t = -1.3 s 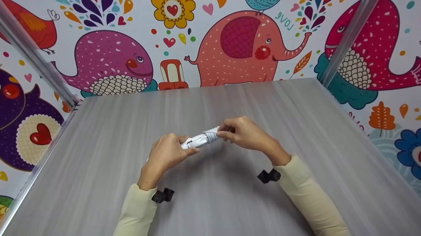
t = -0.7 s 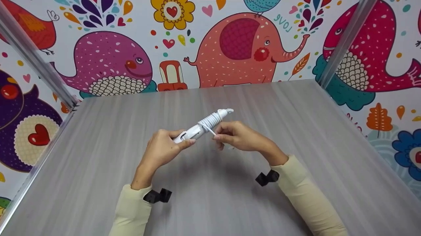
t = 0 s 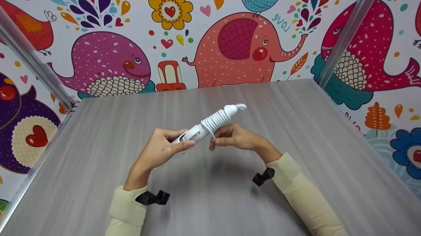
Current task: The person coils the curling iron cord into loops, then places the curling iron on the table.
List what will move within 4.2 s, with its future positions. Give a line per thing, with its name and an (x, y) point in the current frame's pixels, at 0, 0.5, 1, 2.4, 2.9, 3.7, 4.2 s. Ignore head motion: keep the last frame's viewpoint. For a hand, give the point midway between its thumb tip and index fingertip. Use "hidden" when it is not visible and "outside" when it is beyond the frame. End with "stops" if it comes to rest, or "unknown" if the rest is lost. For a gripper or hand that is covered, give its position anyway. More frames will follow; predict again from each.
white curling iron with cord: (199, 132) (204, 143) (209, 153) (210, 162) (208, 155) stops
left hand: (195, 141) (200, 149) (205, 159) (207, 165) (204, 157) stops
right hand: (213, 147) (211, 157) (224, 154) (220, 147) (215, 138) (214, 138) (218, 135)

